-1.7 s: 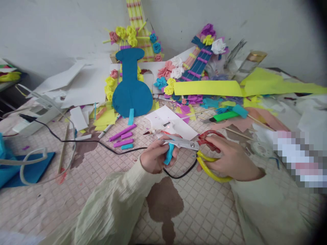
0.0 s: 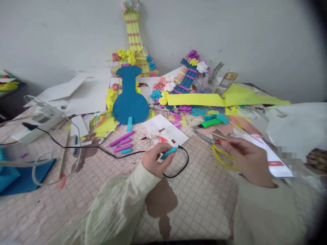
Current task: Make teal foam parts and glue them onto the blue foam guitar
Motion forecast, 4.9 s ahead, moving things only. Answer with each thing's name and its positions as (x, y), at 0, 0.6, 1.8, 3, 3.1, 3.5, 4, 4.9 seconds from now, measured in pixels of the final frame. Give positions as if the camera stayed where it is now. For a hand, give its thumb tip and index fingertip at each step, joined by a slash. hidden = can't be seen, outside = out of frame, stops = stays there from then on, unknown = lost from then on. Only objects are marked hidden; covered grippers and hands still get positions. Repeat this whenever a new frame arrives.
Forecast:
red and yellow handled scissors: (217, 146) (217, 146) (219, 147) (192, 150) stops
small teal foam strip: (169, 152) (169, 158) (165, 146) (168, 156) stops
left hand: (174, 153)/(172, 149) (174, 156)/(175, 154) (171, 148)/(170, 141) (168, 149)/(170, 143) (168, 150)/(170, 143) (170, 150)/(171, 144) stops
right hand: (222, 144)/(222, 144) (183, 160)/(173, 153) (220, 153)/(218, 145) (191, 155)/(198, 150) (191, 155)/(198, 150) (191, 156)/(198, 151) (192, 157)/(199, 151) (192, 156)/(201, 153)

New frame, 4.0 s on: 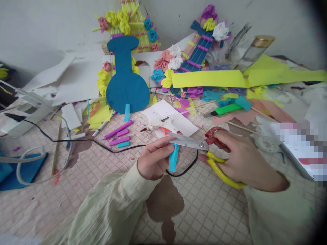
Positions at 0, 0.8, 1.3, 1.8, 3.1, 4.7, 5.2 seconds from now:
red and yellow handled scissors: (206, 149) (207, 148) (226, 138) (242, 131) (203, 149) (214, 146) hidden
small teal foam strip: (174, 157) (175, 156) (177, 157) (173, 155) (181, 155) (183, 155) (185, 157)
left hand: (175, 148)/(176, 140) (174, 149)/(178, 141) (176, 149)/(178, 140) (173, 150)/(181, 138) (179, 148)/(184, 135) (180, 151)/(183, 136) (179, 151)/(183, 140)

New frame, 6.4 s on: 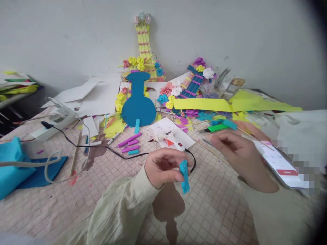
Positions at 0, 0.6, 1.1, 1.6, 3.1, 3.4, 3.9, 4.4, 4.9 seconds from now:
small teal foam strip: (184, 176) (181, 161) (187, 164) (188, 167) (193, 163) (189, 152) (183, 154) (178, 153) (181, 157)
left hand: (182, 184)/(182, 157) (186, 170)/(180, 151) (188, 170)/(187, 152) (189, 173)/(190, 157) (186, 165)/(183, 153) (184, 160)/(179, 153) (184, 157)/(182, 150) (178, 152)/(178, 156) (180, 153)/(183, 161)
right hand: (212, 141)/(214, 145) (182, 160)/(181, 159) (200, 162)/(201, 164) (196, 165)/(189, 166) (213, 177)/(209, 174) (187, 155)/(185, 156) (185, 149)/(184, 155) (193, 147)/(198, 154) (183, 159)/(181, 154)

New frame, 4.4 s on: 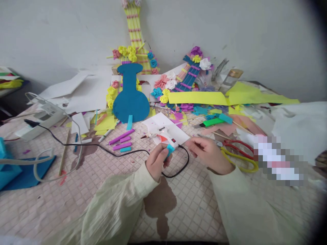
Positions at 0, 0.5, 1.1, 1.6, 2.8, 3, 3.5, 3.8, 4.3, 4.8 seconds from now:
small teal foam strip: (170, 150) (173, 154) (176, 155) (176, 152) (177, 157) stops
left hand: (169, 149)/(170, 154) (171, 150)/(175, 158) (171, 155)/(172, 149) (169, 153)/(173, 147) (173, 159)/(181, 150) stops
right hand: (186, 144)/(191, 150) (175, 156)/(173, 151) (178, 150)/(175, 152) (195, 138)/(197, 142) (183, 157)/(179, 158) (183, 157)/(181, 159) (184, 157)/(180, 158) (185, 156)/(179, 157) (183, 157)/(181, 159) (182, 157)/(182, 160)

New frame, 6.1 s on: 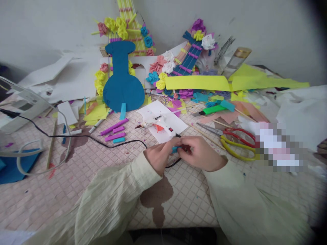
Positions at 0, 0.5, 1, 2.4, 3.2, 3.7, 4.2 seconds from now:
right hand: (181, 150)/(175, 151) (179, 152)/(173, 154) (179, 151)/(174, 152) (180, 153)/(176, 156) (181, 153)/(178, 156) (180, 151)/(182, 156) (180, 146)/(182, 151)

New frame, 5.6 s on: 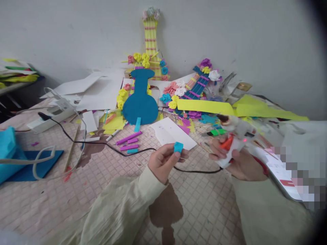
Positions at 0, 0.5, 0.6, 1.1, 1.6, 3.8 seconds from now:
small teal foam strip: (178, 148) (173, 146) (172, 146) (174, 148) (176, 150) (172, 146)
white hot glue gun: (237, 135) (236, 144) (230, 156) (220, 164) (219, 165) hidden
left hand: (182, 154)/(182, 148) (172, 149)/(175, 144) (171, 149)/(175, 146) (173, 151)/(177, 149) (176, 153)/(181, 150) (170, 150)/(175, 145)
right hand: (234, 154)/(225, 144) (236, 154)/(232, 164) (216, 170)/(211, 173) (202, 174)/(200, 175) (203, 176)/(201, 172) unknown

